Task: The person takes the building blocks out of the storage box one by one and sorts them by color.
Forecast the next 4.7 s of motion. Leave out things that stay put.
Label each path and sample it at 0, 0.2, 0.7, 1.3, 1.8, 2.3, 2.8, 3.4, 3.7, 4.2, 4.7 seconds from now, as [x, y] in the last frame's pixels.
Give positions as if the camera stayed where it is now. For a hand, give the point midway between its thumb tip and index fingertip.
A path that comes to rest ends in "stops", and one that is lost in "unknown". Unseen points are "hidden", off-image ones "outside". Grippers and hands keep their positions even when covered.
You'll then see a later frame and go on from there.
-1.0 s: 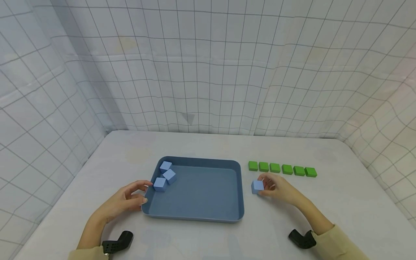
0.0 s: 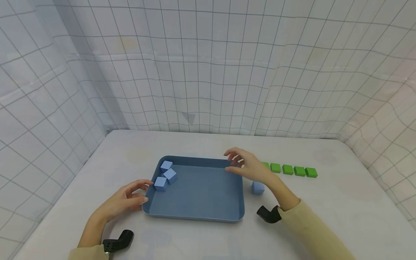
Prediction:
light blue cube: [170, 176] [170, 176] [170, 176] [170, 176] [170, 176] [171, 177] [172, 179] [174, 178] [177, 173] [188, 164] [202, 160]
right hand: [219, 163] [205, 160] [186, 160] [171, 168] [165, 174] [166, 175] [167, 178] [169, 176] [172, 173] [183, 164] [198, 161]

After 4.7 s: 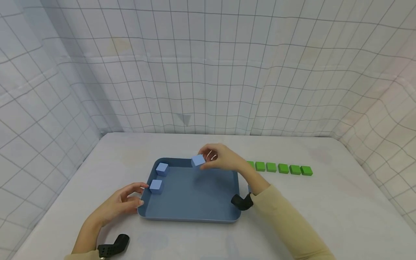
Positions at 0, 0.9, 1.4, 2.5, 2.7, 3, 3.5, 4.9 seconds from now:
light blue cube: [198, 161] [233, 166] [250, 173] [268, 185] stops
right hand: [193, 163] [228, 168] [245, 174] [264, 185] [263, 187] [263, 188] [262, 189] [229, 168]

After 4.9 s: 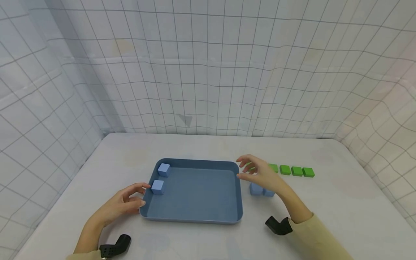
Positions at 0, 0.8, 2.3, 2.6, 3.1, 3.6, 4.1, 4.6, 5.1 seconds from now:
light blue cube: [158, 187] [158, 187] [158, 187] [157, 186] [158, 188] [159, 189] [162, 183] [169, 174] [179, 167]
right hand: [231, 169] [186, 163] [153, 184] [152, 185] [153, 188] [155, 188] [157, 183] [164, 175] [175, 168]

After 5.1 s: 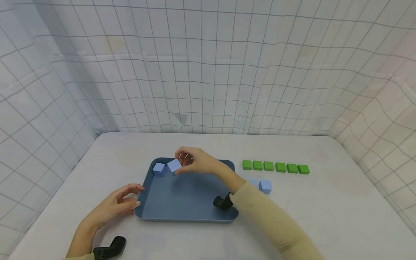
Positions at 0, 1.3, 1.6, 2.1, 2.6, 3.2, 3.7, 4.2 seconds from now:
light blue cube: [174, 166] [227, 164] [235, 168] [250, 174] [268, 178] [279, 182] [279, 188] [277, 188]
right hand: [170, 167] [222, 164] [231, 169] [246, 175] [264, 178] [276, 183] [274, 188] [273, 190]

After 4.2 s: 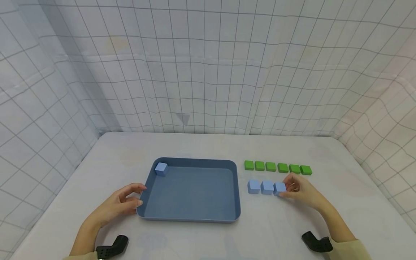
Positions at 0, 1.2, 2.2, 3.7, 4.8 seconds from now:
right hand: [275, 190] [240, 162] [180, 153] [154, 167] [157, 174]

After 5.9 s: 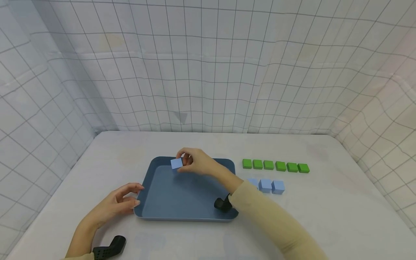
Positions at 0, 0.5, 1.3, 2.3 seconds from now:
light blue cube: [177, 164] [196, 160] [238, 167] hidden
right hand: [171, 165] [191, 162] [232, 168] unknown

